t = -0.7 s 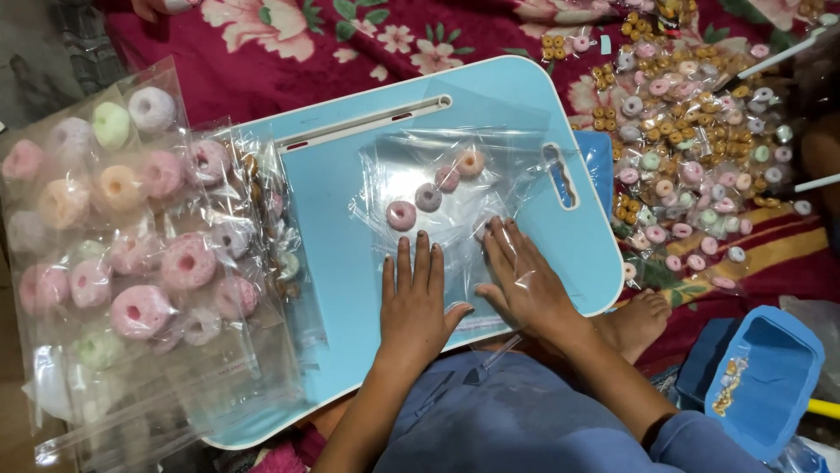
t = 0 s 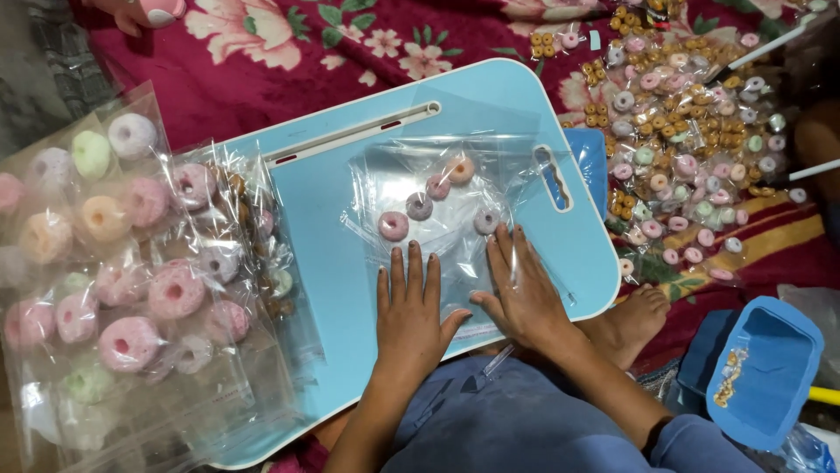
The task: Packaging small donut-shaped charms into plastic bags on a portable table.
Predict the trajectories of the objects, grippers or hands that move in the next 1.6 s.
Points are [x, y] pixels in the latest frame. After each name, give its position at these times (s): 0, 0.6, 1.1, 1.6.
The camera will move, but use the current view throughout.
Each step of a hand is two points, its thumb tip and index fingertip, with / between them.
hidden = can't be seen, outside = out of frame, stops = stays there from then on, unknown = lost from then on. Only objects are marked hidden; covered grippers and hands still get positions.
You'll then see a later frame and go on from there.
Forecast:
left hand: [471, 310]/[432, 255] [501, 291]/[480, 234] [509, 270]/[483, 225] [499, 279]/[483, 226]
right hand: [470, 297]/[491, 241] [482, 295]/[488, 242] [481, 296]/[491, 239] [652, 299]/[630, 272]

